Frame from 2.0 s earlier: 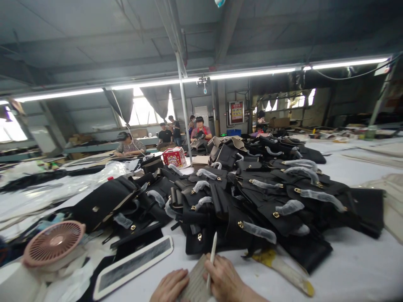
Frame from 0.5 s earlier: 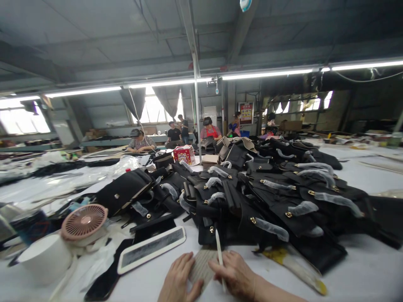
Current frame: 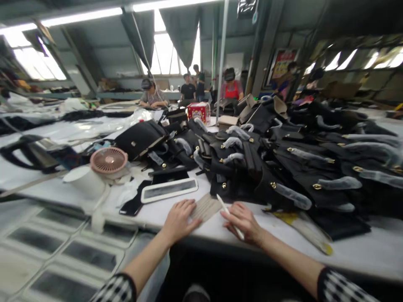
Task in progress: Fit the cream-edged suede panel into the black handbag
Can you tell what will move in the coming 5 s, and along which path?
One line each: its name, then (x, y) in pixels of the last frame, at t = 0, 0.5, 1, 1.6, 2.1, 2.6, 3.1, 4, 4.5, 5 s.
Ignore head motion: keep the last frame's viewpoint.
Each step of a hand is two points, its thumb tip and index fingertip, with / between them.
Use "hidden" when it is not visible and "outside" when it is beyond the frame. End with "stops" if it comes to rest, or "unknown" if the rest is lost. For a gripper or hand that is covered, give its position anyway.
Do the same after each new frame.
white pen: (229, 216) (212, 202) (208, 201) (202, 204) (201, 200) (205, 205) stops
beige lined card: (207, 208) (196, 207) (191, 204) (194, 203) (187, 206) stops
left hand: (200, 221)/(197, 206) (192, 226)/(190, 205) (186, 224)/(185, 204) (188, 222)/(187, 203) (186, 224)/(182, 204) (183, 217)/(182, 205) stops
right hand: (226, 223)/(221, 216) (205, 202)/(204, 205) (200, 202)/(200, 205) (195, 208)/(191, 204) (190, 203)/(193, 206) (193, 209)/(197, 213) stops

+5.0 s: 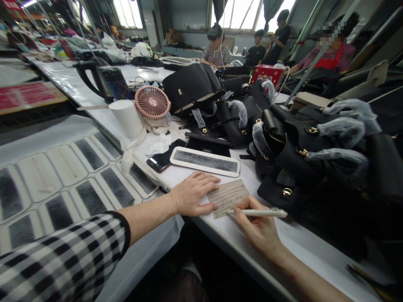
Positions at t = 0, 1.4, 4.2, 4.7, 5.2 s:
beige lined card: (228, 198) (228, 198) (249, 247) stops

